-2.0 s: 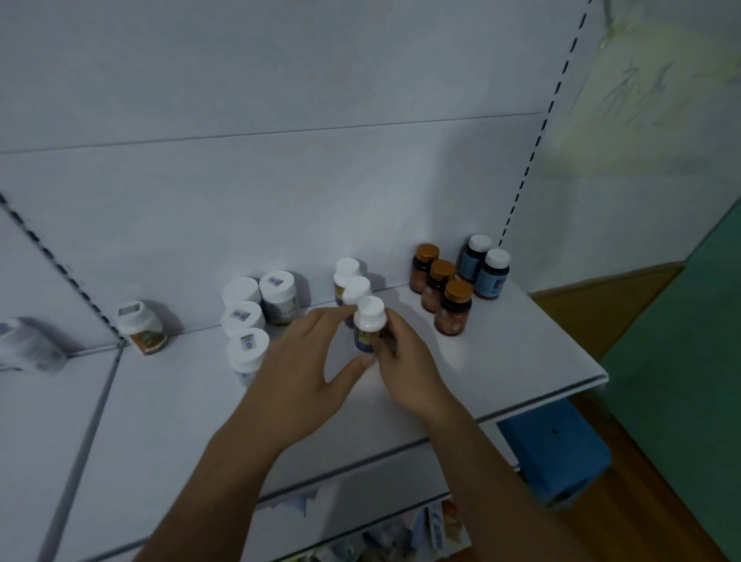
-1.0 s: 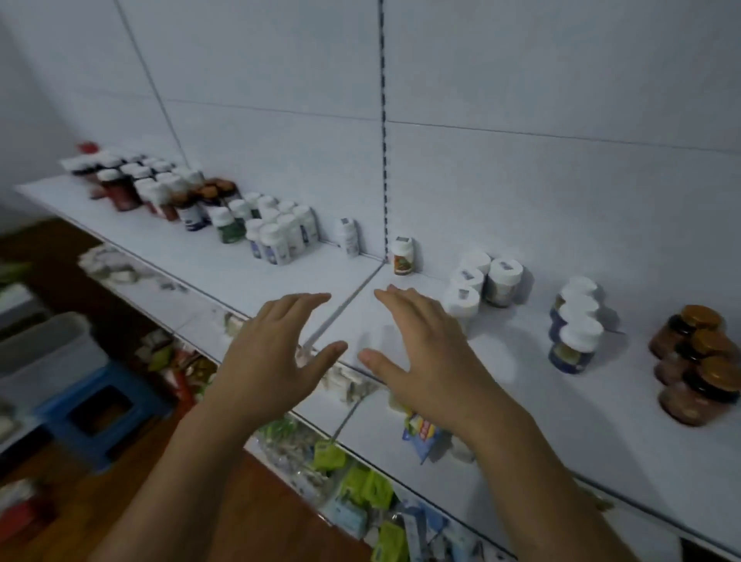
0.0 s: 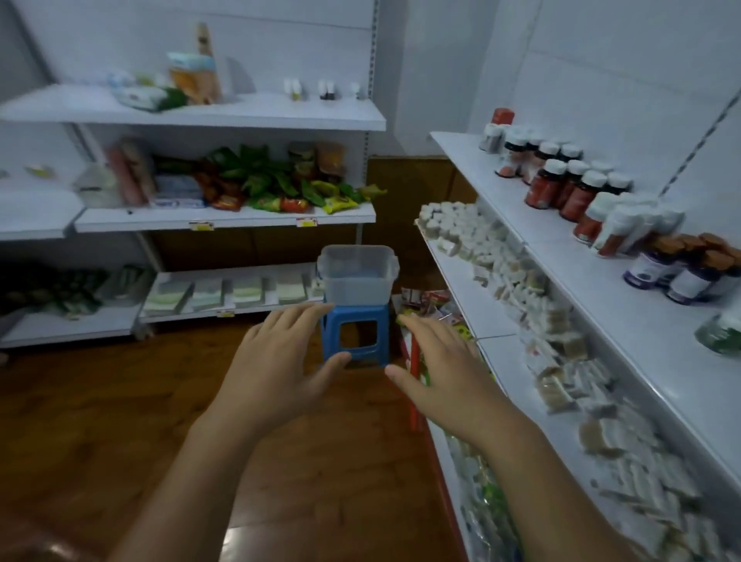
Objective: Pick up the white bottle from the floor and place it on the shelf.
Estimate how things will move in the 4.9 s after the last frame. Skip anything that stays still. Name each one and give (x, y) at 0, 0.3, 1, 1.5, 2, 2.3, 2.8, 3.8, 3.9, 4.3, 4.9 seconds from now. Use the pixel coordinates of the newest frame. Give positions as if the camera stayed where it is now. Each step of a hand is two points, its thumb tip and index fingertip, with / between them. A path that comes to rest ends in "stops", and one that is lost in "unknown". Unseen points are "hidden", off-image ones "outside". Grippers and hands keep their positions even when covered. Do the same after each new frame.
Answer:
white bottle with purple label: hidden (269, 348) (269, 348) (269, 348) (269, 348) (265, 346) (243, 271) (310, 116) (326, 120) (392, 141) (505, 297)
white bottle with orange label: hidden hidden (283, 345) (283, 345) (283, 345) (285, 347) (266, 269) (331, 122) (345, 131) (419, 167) (548, 381)
left hand: (353, 351)/(332, 293) (309, 288)/(287, 251) (229, 250)/(217, 235) (239, 296)/(232, 294) (272, 348)/(261, 345) (270, 345)/(266, 347) (240, 264)/(244, 264) (307, 109)/(321, 112) (323, 113)/(340, 115) (395, 131)/(416, 135) (510, 278)/(571, 291)
right hand: (388, 359)/(400, 307) (338, 294)/(343, 257) (247, 252)/(252, 234) (255, 286)/(267, 277) (277, 346)/(290, 344) (283, 354)/(285, 353) (267, 272)/(272, 265) (333, 132)/(347, 119) (349, 143)/(362, 127) (420, 176)/(444, 160) (552, 406)/(622, 378)

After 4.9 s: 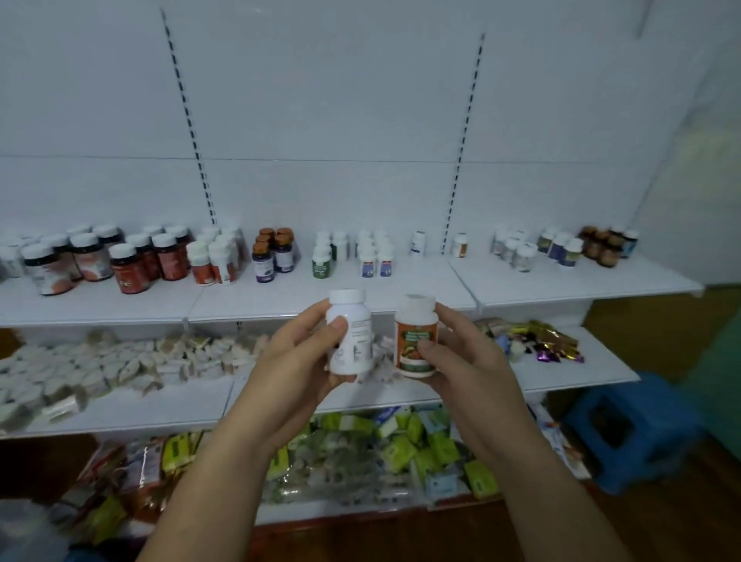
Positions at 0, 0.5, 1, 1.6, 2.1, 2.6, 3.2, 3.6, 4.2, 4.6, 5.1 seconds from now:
white bottle with purple label: (348, 333) (482, 287) (468, 246) (453, 244) (439, 246) (426, 243) (430, 242) (447, 222) hidden hidden hidden
white bottle with orange label: (416, 335) (522, 297) (504, 258) (484, 252) (470, 251) (466, 250) (468, 248) hidden hidden hidden hidden
left hand: (341, 321)/(352, 300) (471, 282)/(478, 271) (465, 238)/(475, 243) (449, 250)/(446, 243) (440, 260)/(432, 247) (428, 255)/(420, 243) (437, 253)/(418, 239) (435, 215)/(415, 202) (319, 283)/(274, 264) (69, 500)/outside outside
right hand: (422, 342)/(426, 304) (524, 303)/(534, 276) (506, 264)/(508, 245) (480, 260)/(483, 248) (468, 260)/(468, 249) (465, 260)/(465, 246) (464, 259)/(472, 242) (449, 220)/(445, 201) (332, 278)/(304, 245) (119, 459)/(54, 413) outside

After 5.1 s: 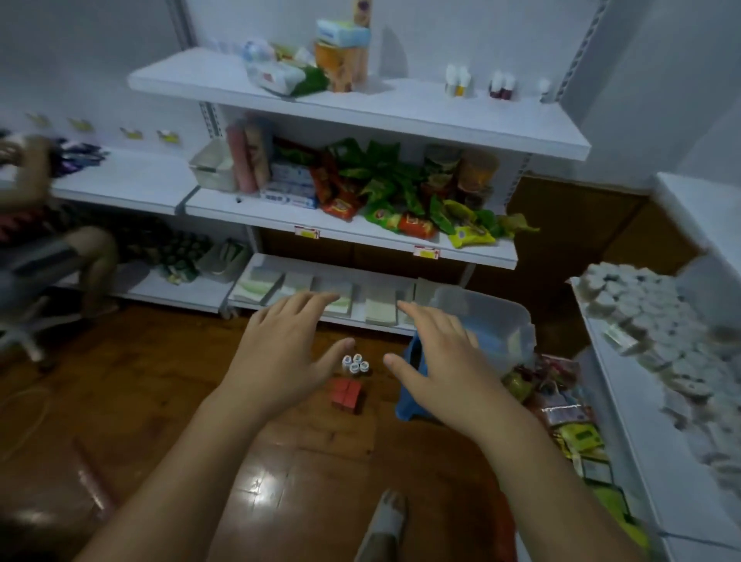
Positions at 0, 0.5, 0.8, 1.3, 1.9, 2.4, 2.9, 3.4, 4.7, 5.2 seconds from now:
white bottle with purple label: (347, 362) (347, 362) (347, 362) (347, 362) (345, 328) (348, 206) (394, 125) (535, 210) hidden hidden
white bottle with orange label: (364, 367) (364, 367) (364, 367) (364, 367) (364, 338) (375, 208) (419, 155) (594, 251) hidden hidden
left hand: (355, 337)/(339, 287) (344, 291)/(335, 272) (337, 333)/(336, 321) (344, 368)/(348, 349) (344, 333)/(343, 318) (344, 203)/(348, 193) (389, 122)/(411, 116) (534, 180)/(579, 178) unknown
right hand: (385, 349)/(399, 294) (377, 286)/(382, 265) (366, 319)/(370, 305) (356, 373)/(366, 359) (360, 342)/(365, 333) (375, 212)/(384, 196) (417, 155)/(441, 141) (596, 253)/(659, 234) unknown

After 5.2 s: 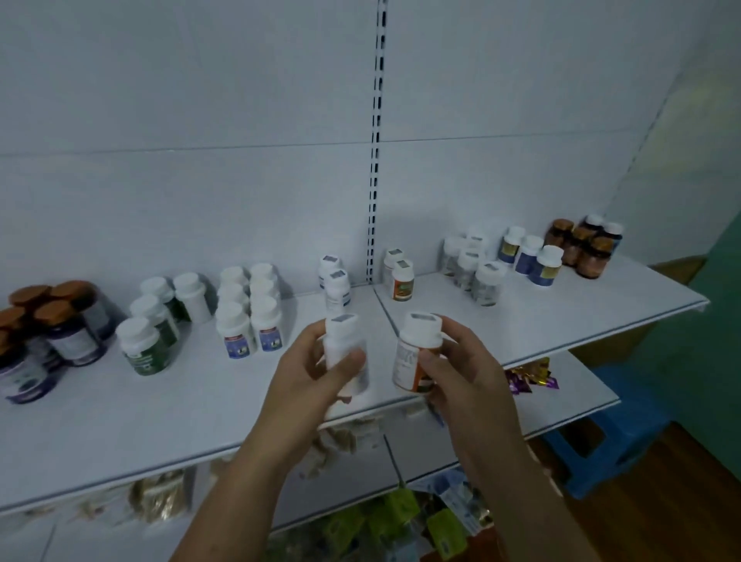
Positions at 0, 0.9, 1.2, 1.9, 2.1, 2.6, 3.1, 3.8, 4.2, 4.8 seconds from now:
white bottle with purple label: (345, 353) (345, 301) stops
white bottle with orange label: (417, 351) (422, 294) (414, 293) stops
left hand: (359, 352)/(348, 325) (361, 309)/(337, 287) (361, 310)/(332, 283) (358, 317)/(328, 285) (362, 314)/(327, 281) (328, 317)/(288, 286) outside unknown
right hand: (422, 354)/(425, 320) (424, 298)/(429, 273) (411, 304)/(416, 279) (409, 309)/(415, 281) (411, 305)/(419, 272) (350, 313)/(331, 275) outside unknown

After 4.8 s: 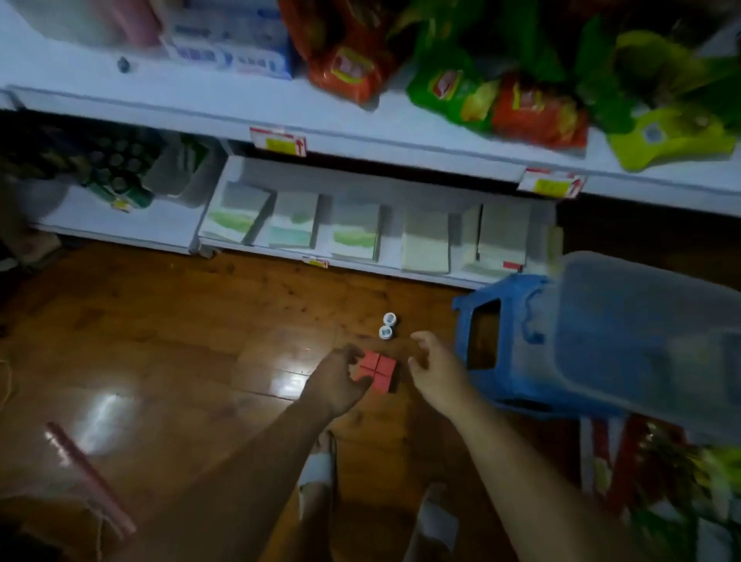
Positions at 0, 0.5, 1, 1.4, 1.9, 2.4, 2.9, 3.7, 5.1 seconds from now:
white bottle with orange label: (386, 333) (385, 332) (365, 307) (426, 210) hidden hidden hidden hidden hidden
white bottle with orange label: (390, 319) (389, 320) (397, 308) (469, 230) hidden hidden hidden hidden hidden
left hand: (375, 379)/(366, 357) (392, 344)/(386, 326) (367, 306)/(364, 297) (425, 198)/(427, 169) unknown
right hand: (411, 356)/(412, 331) (393, 330)/(387, 307) (393, 312)/(399, 299) (472, 235)/(479, 200) unknown

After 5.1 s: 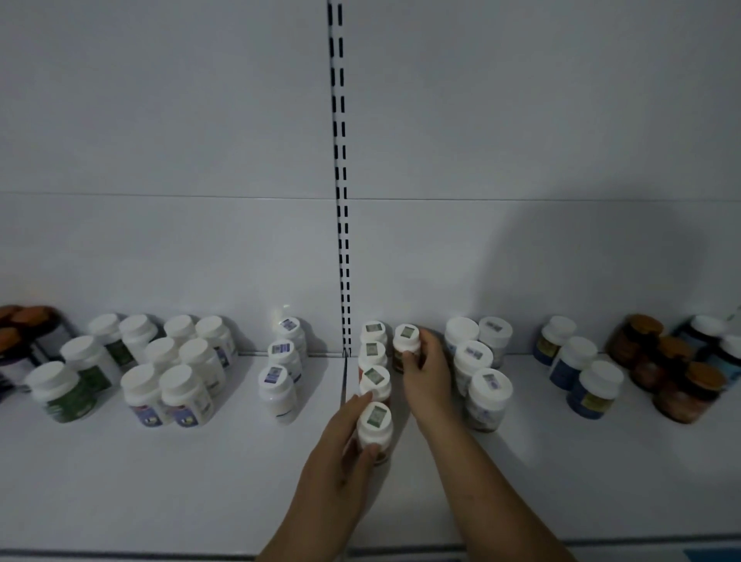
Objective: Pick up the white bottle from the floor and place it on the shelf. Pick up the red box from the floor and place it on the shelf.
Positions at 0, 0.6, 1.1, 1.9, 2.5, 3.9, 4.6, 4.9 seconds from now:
white bottle with orange label: (375, 430) (373, 422) (387, 426) (407, 365) (404, 361) hidden hidden hidden
left hand: (370, 444)/(366, 399) (370, 434)/(366, 391) (388, 445)/(383, 395) (389, 411)/(365, 351) (377, 404)/(381, 354) unknown
right hand: (408, 353)/(407, 333) (400, 352)/(408, 331) (411, 387)/(408, 364) (404, 369)/(407, 350) (398, 364)/(404, 346) unknown

